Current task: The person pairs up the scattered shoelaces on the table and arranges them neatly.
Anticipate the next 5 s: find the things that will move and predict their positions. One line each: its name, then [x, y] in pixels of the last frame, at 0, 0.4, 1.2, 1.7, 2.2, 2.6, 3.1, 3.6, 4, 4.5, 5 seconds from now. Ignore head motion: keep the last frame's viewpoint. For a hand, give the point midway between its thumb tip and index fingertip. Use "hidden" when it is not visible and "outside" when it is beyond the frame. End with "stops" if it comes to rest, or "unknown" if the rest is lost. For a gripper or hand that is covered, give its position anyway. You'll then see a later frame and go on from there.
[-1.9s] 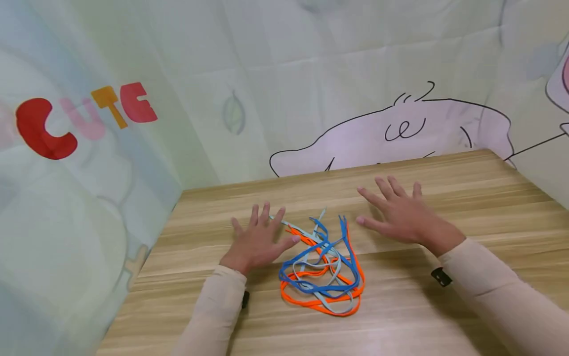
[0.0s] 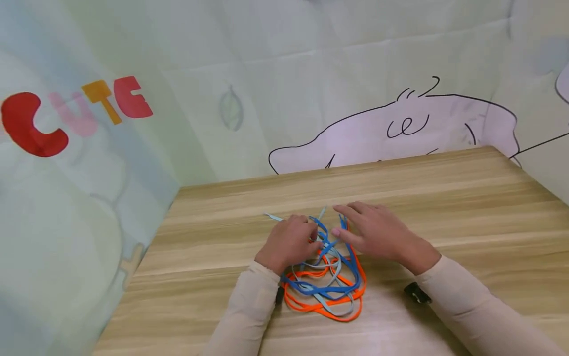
blue shoelace: [322, 290] [322, 290] [324, 290] [321, 290] [315, 289] [306, 275] [303, 244] [294, 227] [297, 204] [303, 196] [314, 186]
left hand: [305, 242] [307, 245] [320, 234] [317, 224] [310, 222] [305, 221] [300, 215] [288, 207] [281, 204] [272, 199] [256, 193]
right hand: [322, 219] [326, 220] [327, 231] [329, 232] [335, 219] [341, 211] [356, 194] [370, 183] [377, 179] [384, 175] [393, 171]

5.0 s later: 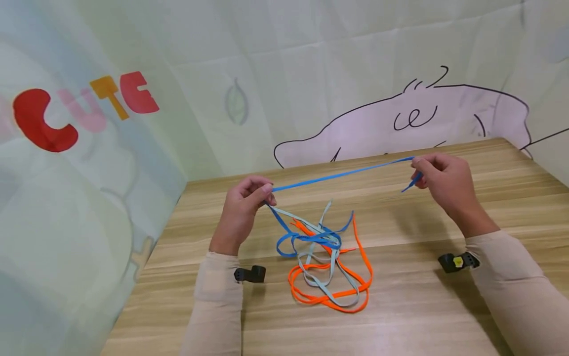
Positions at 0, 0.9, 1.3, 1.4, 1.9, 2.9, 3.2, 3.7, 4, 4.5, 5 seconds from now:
blue shoelace: [320, 180] [332, 177] [340, 179] [337, 178] [333, 181] [338, 183] [340, 181] [341, 181] [340, 185] [342, 190] [341, 197]
left hand: [262, 187] [244, 185] [244, 184] [242, 185] [236, 186] [233, 189] [234, 190] [232, 192] stops
right hand: [399, 164] [408, 167] [414, 171] [415, 171] [408, 172] [418, 168] [423, 164] [429, 163] stops

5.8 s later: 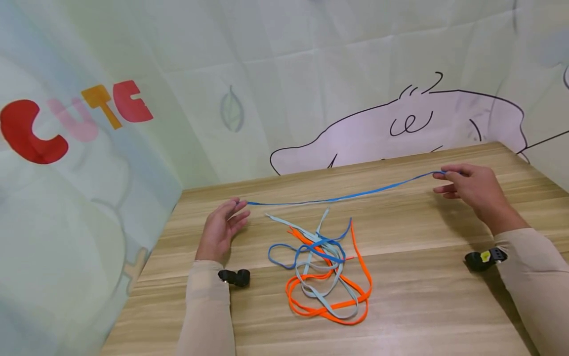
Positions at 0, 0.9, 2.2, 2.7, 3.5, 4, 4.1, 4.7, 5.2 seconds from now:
blue shoelace: [307, 246] [307, 246] [307, 246] [307, 246] [313, 255] [318, 264] [319, 266] [317, 277] [316, 281]
tangle of orange and pale blue shoelaces: [328, 279] [328, 279] [328, 279] [328, 279] [333, 283] [337, 295] [337, 297] [340, 310] [341, 310]
left hand: [227, 200] [230, 203] [254, 203] [282, 214] [319, 242] [325, 256] [326, 257] [328, 259] [330, 243]
right hand: [427, 170] [430, 173] [420, 174] [402, 181] [379, 192] [364, 204] [362, 206] [350, 224] [346, 230]

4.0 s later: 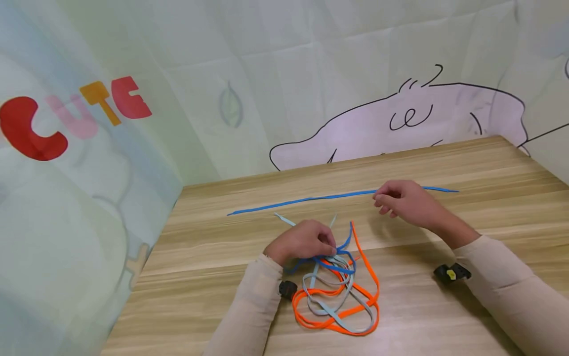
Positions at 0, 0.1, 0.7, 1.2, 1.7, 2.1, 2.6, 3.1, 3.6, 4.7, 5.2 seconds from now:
blue shoelace: [317, 259] [318, 261] [316, 271] [315, 275] [313, 276] [307, 278] [302, 280] [294, 273] [297, 256] [287, 221] [281, 211]
tangle of orange and pale blue shoelaces: [335, 289] [336, 291] [339, 304] stops
left hand: [324, 251] [325, 252] [327, 253] [329, 239] [331, 230] [330, 223] [326, 228] [313, 223] [301, 218] [275, 200] [270, 200]
right hand: [363, 199] [361, 201] [349, 219] [345, 225] [340, 231] [346, 227] [352, 215] [359, 202] [365, 193] [373, 183] [377, 180]

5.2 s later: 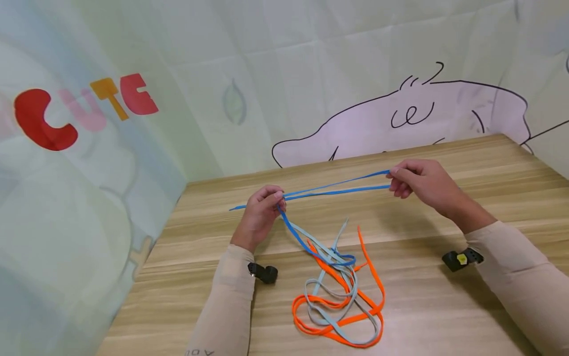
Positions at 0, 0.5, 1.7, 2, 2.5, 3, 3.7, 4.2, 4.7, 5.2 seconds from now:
blue shoelace: [282, 206] [285, 194] [301, 185] [307, 183] [315, 179] [320, 178] [327, 176] [331, 176] [333, 178] [336, 183]
left hand: [271, 194] [268, 191] [254, 190] [248, 192] [240, 190] [234, 188] [232, 187] [227, 186] stops
right hand: [377, 175] [381, 173] [390, 167] [391, 167] [394, 165] [398, 163] [407, 161] [411, 159] [414, 159] [419, 158]

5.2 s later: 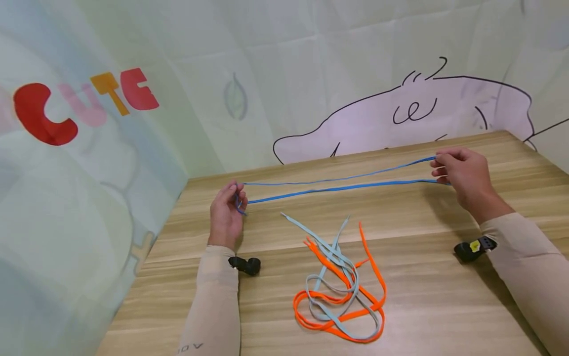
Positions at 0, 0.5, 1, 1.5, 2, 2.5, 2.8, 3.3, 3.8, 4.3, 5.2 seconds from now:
left hand: [226, 183] [226, 184] [226, 184] [227, 187] [228, 189] [228, 191] [227, 193] [222, 192] [229, 190] [237, 190] [273, 198]
right hand: [421, 155] [420, 156] [418, 157] [418, 158] [425, 158] [424, 161] [423, 163] [424, 166] [428, 164] [413, 168] [383, 180]

